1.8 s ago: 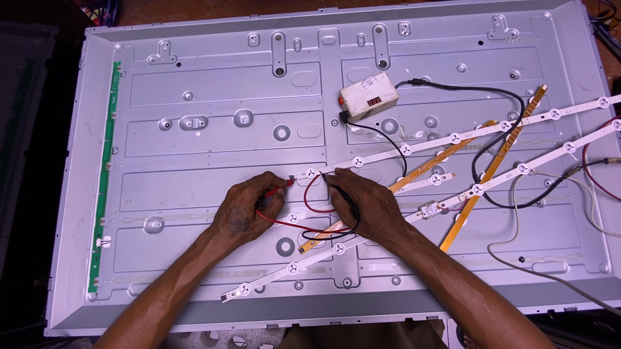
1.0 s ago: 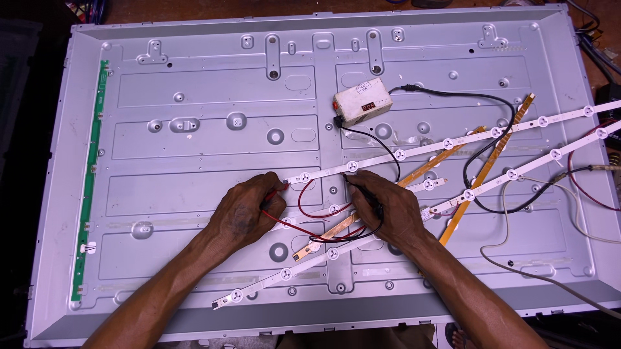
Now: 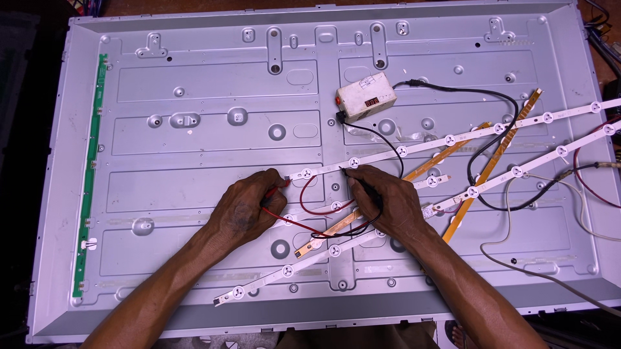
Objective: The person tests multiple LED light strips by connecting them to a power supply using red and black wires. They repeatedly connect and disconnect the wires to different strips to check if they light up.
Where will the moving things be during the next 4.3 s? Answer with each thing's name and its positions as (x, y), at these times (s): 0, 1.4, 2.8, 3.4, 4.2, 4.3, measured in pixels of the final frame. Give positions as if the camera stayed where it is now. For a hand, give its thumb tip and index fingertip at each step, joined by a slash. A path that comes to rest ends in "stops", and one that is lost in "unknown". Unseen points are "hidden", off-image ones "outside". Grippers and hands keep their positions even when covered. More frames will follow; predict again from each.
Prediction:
red test probe with lead: (271, 193) (271, 193) (300, 185) (288, 182) (295, 133) (291, 134)
black test probe with lead: (365, 187) (370, 179) (376, 176) (313, 200) (319, 163) (318, 162)
long white LED strip: (450, 141) (450, 141) (450, 141) (450, 141) (482, 127) (481, 128)
left hand: (276, 196)/(281, 188) (275, 195)/(281, 189) (303, 206)/(318, 207) (304, 208)/(300, 210) (295, 145)/(310, 141) (294, 153)/(304, 141)
right hand: (354, 180)/(346, 172) (362, 176)/(354, 170) (396, 181)/(390, 167) (367, 205)/(359, 197) (374, 76)/(379, 51) (358, 101)/(353, 86)

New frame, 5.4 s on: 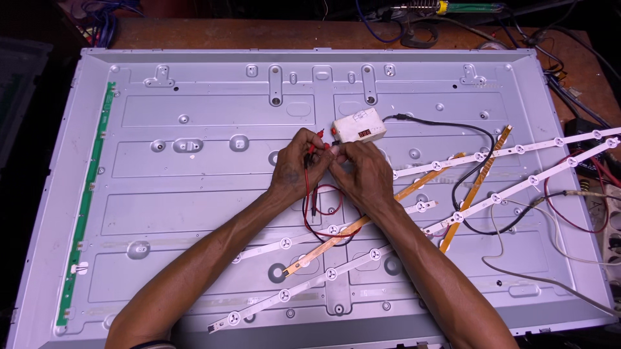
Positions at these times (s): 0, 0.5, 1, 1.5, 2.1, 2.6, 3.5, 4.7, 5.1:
red test probe with lead: (312, 146) (310, 145) (325, 141) (329, 148) (328, 155) (314, 152) (274, 197) (296, 230) (272, 215)
black test probe with lead: (315, 194) (318, 189) (327, 182) (329, 191) (329, 198) (325, 193) (303, 216) (319, 225) (322, 224)
white LED tester box: (359, 127) (361, 129) (362, 150) (364, 156) (368, 161) (362, 152) (351, 134) (359, 138) (359, 138)
left hand: (333, 151)/(322, 147) (319, 151)/(317, 141) (342, 150)/(343, 138) (348, 158)/(344, 143) (346, 162)/(344, 153) (333, 162)/(328, 144) (285, 218)/(291, 204) (304, 258)/(305, 250) (280, 242)/(287, 218)
right hand: (331, 158)/(336, 157) (351, 152)/(346, 114) (359, 173)/(358, 129) (358, 178)/(357, 134) (359, 187)/(350, 143) (353, 177)/(349, 134) (332, 147)/(339, 127) (313, 239)/(309, 224) (322, 220)/(310, 211)

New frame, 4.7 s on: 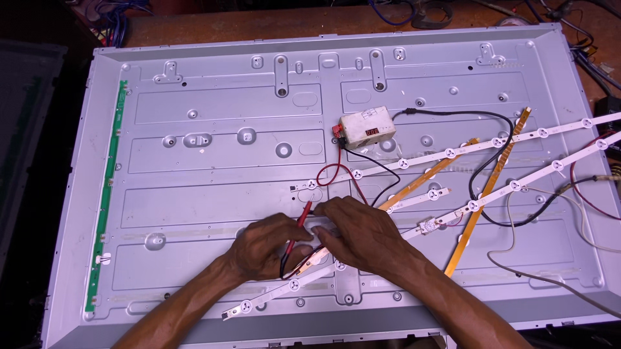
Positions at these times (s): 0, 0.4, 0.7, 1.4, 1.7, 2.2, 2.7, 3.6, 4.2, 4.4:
red test probe with lead: (301, 221) (277, 206) (268, 192) (275, 194) (274, 195) (274, 198) stops
black test probe with lead: (325, 215) (328, 214) (326, 203) (322, 205) (323, 205) (324, 204) (323, 203) (323, 203) (321, 210) (321, 212)
left hand: (309, 248)/(310, 241) (285, 233)/(291, 209) (277, 194)/(283, 177) (282, 192)/(288, 185) (283, 193)/(289, 190) (285, 193)/(292, 190) (287, 195)/(293, 195) stops
right hand: (319, 230)/(315, 214) (327, 211)/(316, 201) (313, 200)/(302, 189) (312, 204)/(303, 197) (312, 202)/(303, 196) (313, 202)/(305, 194) (312, 200)/(305, 193) (311, 200)/(301, 193) (312, 209)/(303, 199) (312, 211)/(303, 199)

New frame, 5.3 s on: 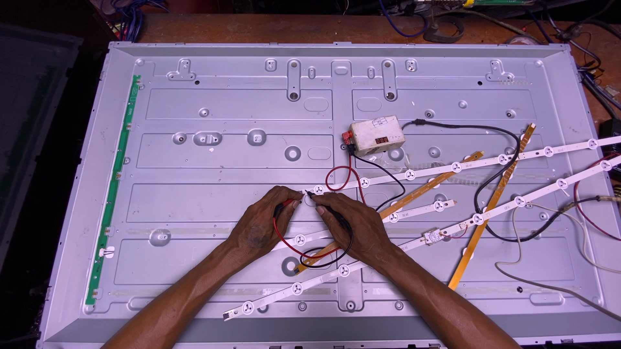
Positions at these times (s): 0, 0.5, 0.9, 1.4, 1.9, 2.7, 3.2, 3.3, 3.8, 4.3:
black test probe with lead: (332, 212) (331, 211) (331, 209) (333, 210) (336, 208) (336, 196) (336, 198) (336, 198) (335, 198) (331, 212)
right hand: (322, 210)/(312, 199) (320, 209)/(311, 200) (321, 206)/(312, 198) (323, 206)/(316, 198) (326, 203)/(320, 198) (324, 197)/(321, 191) (322, 195)/(319, 190) (322, 196)/(319, 191) (322, 197)/(318, 192) (319, 205)/(316, 199)

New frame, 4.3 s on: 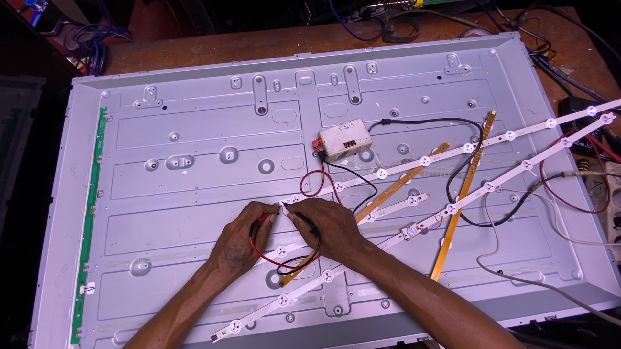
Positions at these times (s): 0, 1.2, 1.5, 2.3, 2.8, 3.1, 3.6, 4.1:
red test probe with lead: (263, 218) (263, 223) (270, 226) (245, 270) (238, 225) (260, 223) (275, 229) (270, 218)
black test probe with lead: (306, 220) (349, 179) (349, 221) (361, 215) (361, 213) (380, 212) (392, 216) (339, 153)
short orange-backed LED strip: (366, 212) (366, 212) (366, 212) (373, 211) (383, 206) (419, 198) (429, 212) (425, 212)
left hand: (273, 215)/(279, 213) (272, 218)/(278, 212) (281, 224)/(285, 218) (239, 309)/(256, 299) (312, 278)/(259, 240) (296, 257)/(278, 243) (281, 227)/(295, 217) (274, 219)/(282, 204)
right hand: (293, 215)/(289, 209) (346, 178)/(338, 167) (346, 233)/(341, 229) (358, 228)/(347, 218) (364, 230)/(346, 217) (377, 224)/(367, 218) (380, 234)/(375, 220) (316, 173)/(327, 138)

